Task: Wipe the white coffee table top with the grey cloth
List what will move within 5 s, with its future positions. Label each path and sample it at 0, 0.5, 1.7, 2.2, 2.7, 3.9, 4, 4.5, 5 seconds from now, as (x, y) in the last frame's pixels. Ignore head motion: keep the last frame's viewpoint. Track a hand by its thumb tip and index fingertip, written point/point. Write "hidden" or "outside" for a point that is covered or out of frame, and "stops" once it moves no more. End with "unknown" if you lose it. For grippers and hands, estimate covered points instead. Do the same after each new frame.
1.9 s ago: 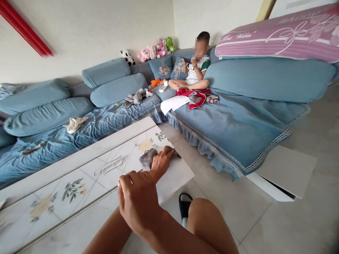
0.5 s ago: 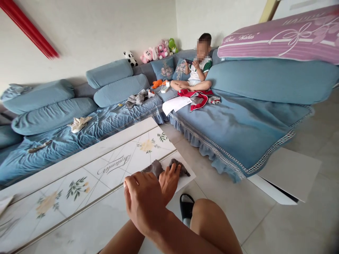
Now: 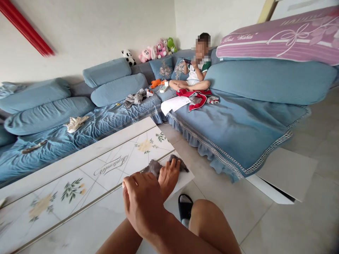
grey cleaning cloth: (160, 167) (156, 163) (165, 186) (168, 188) hidden (99, 241) (104, 240) (102, 240) (100, 247)
left hand: (173, 168)/(181, 161) (167, 165)/(174, 159) (166, 192)/(178, 187) (166, 195)/(176, 188) unknown
right hand: (127, 186)/(126, 189) (126, 186)/(124, 189) (121, 193)/(119, 194) (124, 189)/(122, 191) (123, 183)/(125, 181) (126, 209)/(123, 198) stops

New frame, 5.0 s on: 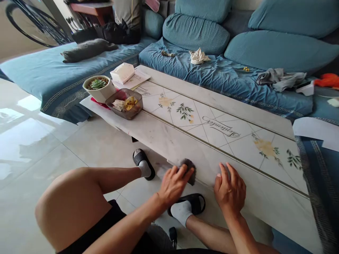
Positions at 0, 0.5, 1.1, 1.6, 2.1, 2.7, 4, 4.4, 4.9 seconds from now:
grey cleaning cloth: (188, 171) (186, 172) (184, 158) (195, 166) (201, 172) (192, 169) (190, 165) (192, 167) (201, 162)
left hand: (180, 175)/(190, 166) (183, 172)/(192, 163) (186, 164)/(190, 156) (196, 169)/(200, 163) (201, 175)/(204, 169) (191, 170)/(198, 162) (185, 165)/(194, 159) (187, 166)/(196, 160) (195, 166)/(201, 161)

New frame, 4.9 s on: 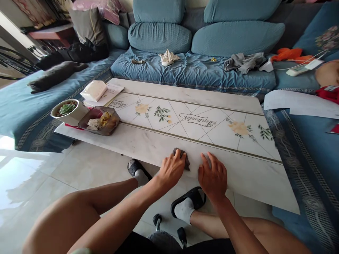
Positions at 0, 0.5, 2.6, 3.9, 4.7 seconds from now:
grey cleaning cloth: (182, 159) (183, 156) (235, 155) (215, 137) (207, 138)
left hand: (177, 164)/(183, 158) (177, 161)/(182, 154) (178, 129)/(176, 130) (164, 142)/(167, 139) (164, 142)/(167, 138)
right hand: (202, 166)/(201, 155) (202, 166)/(201, 155) (224, 135)/(232, 141) (208, 125)/(208, 127) (199, 126)/(200, 128)

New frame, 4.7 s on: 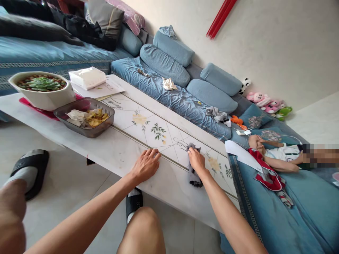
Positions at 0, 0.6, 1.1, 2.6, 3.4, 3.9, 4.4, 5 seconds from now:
grey cleaning cloth: (193, 167) (191, 177) (190, 184) (196, 177) (196, 163) (201, 168) (206, 182) (206, 183)
left hand: (157, 162)/(161, 158) (158, 163)/(161, 158) (158, 163)/(162, 158) (162, 186)/(172, 174) (174, 192)/(182, 177) (172, 192)/(182, 176) (172, 191)/(183, 176) (173, 188)/(184, 177)
right hand: (189, 154)/(188, 155) (186, 159)/(185, 161) (183, 163)/(182, 164) (193, 177)/(188, 171) (195, 157)/(191, 153) (200, 161)/(196, 156) (206, 176)/(199, 169) (205, 177)/(198, 169)

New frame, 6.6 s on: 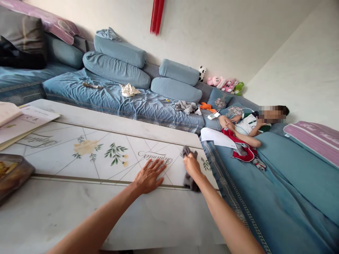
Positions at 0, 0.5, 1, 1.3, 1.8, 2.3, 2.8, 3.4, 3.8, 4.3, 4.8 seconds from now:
grey cleaning cloth: (189, 169) (190, 164) (190, 159) (195, 172) (194, 180) (188, 171) (189, 181) (186, 180) (181, 170) (180, 175) (197, 161)

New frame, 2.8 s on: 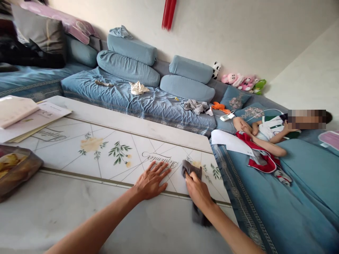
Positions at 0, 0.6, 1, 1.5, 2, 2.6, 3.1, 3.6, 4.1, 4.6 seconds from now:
grey cleaning cloth: (195, 189) (192, 188) (187, 176) (185, 181) (205, 167) (207, 176) (204, 165) (197, 162) (201, 165) (204, 169)
right hand: (187, 178)/(183, 172) (185, 173)/(182, 169) (183, 164)/(181, 162) (178, 173)/(175, 169) (204, 156)/(203, 159) (203, 163)/(201, 164) (203, 155)/(202, 157) (197, 151)/(195, 153) (198, 154)/(197, 156) (201, 157)/(200, 158)

